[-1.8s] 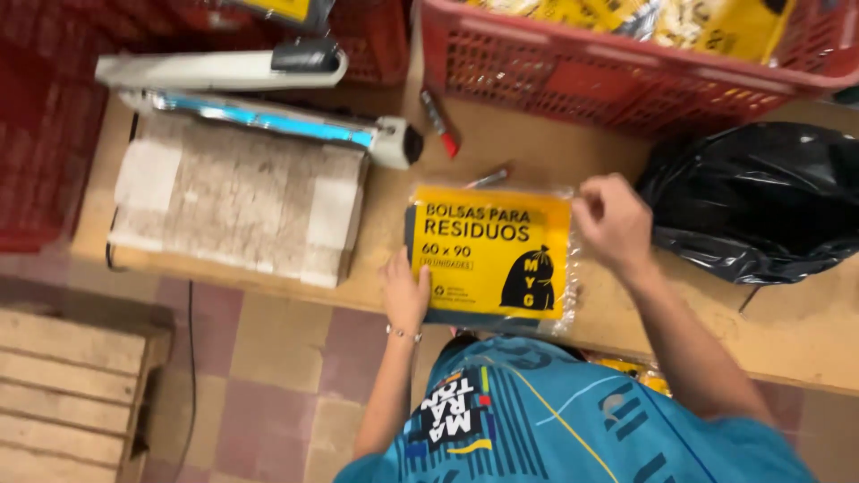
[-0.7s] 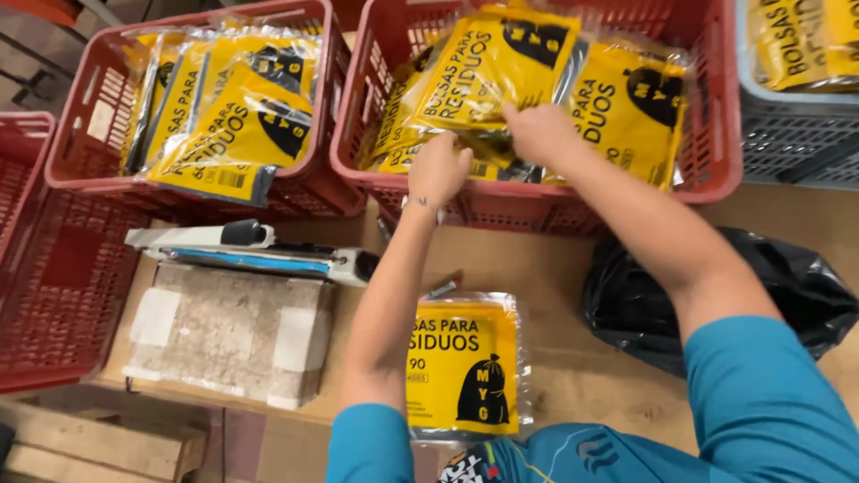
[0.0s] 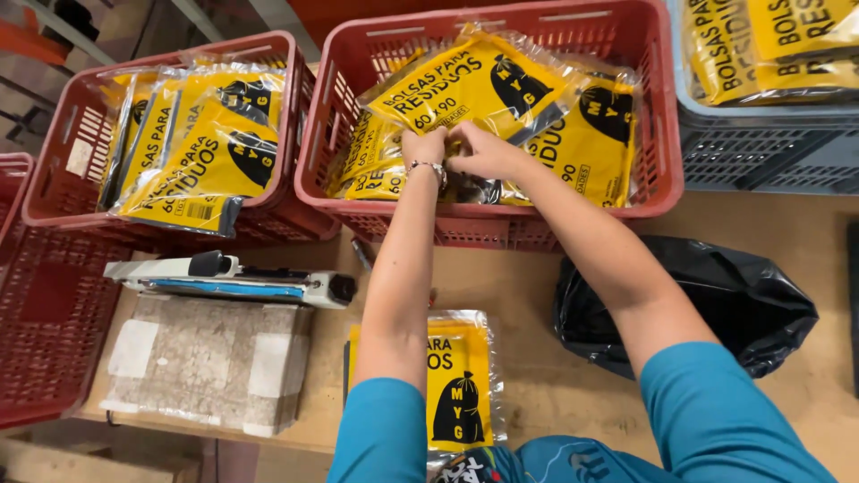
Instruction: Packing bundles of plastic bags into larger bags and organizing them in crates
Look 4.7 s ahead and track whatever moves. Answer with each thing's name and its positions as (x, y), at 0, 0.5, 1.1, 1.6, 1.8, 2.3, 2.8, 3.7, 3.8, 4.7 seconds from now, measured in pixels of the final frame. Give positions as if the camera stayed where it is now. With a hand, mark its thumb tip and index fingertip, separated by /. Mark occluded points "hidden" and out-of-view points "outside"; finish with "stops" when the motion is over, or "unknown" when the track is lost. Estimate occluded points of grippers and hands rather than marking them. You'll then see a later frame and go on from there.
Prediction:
yellow pack of trash bags: (470, 91) (406, 144) (432, 374) (441, 372) (444, 367) (437, 367) (426, 384) stops
yellow pack of trash bags: hidden hidden hidden hidden hidden hidden (374, 176) (411, 111) (453, 118) (559, 134)
left hand: (448, 132)/(426, 129) (394, 95)/(385, 56) (401, 387)/(411, 382) (378, 378)/(366, 371) (374, 385)/(368, 369) (363, 400)/(350, 374) (347, 374)/(334, 352) (445, 126)/(446, 124) (498, 153)/(509, 141) (525, 139)/(505, 136)
right hand: (449, 167)/(447, 143) (475, 138)/(457, 141) (388, 366)/(387, 360) (502, 367)/(509, 352) (515, 367)/(515, 338) (477, 376)/(498, 350) (480, 252)/(478, 244) (537, 115)/(532, 127) (545, 92)/(522, 117) (604, 154)/(626, 128)

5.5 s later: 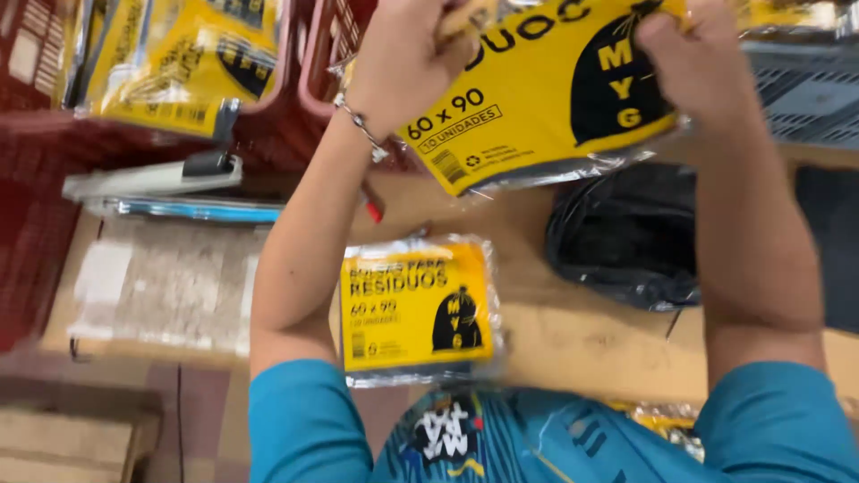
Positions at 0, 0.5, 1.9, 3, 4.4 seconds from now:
yellow pack of trash bags: (537, 81) (429, 249) (429, 310) stops
yellow pack of trash bags: (579, 67) (579, 67) (579, 67) (569, 51) outside
left hand: (454, 34)/(456, 28) (399, 278)/(424, 268) (450, 149)/(439, 138) (506, 117)/(494, 118) outside
right hand: (642, 22)/(619, 0) (427, 196)/(440, 233) (541, 99)/(549, 90) (526, 131)/(541, 101) (584, 5)/(580, 2)

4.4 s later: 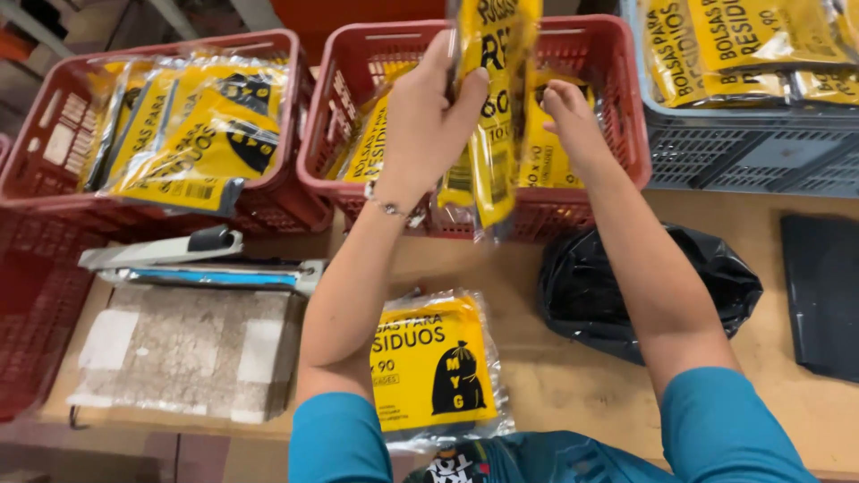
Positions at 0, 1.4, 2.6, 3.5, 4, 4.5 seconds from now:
yellow pack of trash bags: (490, 101) (403, 362) (397, 373) (412, 388) stops
left hand: (480, 68)/(483, 58) (364, 390)/(333, 372) (362, 479)/(376, 460) (397, 408)/(455, 361) (440, 402)/(487, 341) (538, 387)/(537, 344)
right hand: (548, 89)/(547, 84) (488, 335)/(507, 327) (403, 337)/(416, 309) (664, 432)/(586, 377) (700, 411)/(620, 345) (607, 432)/(578, 344)

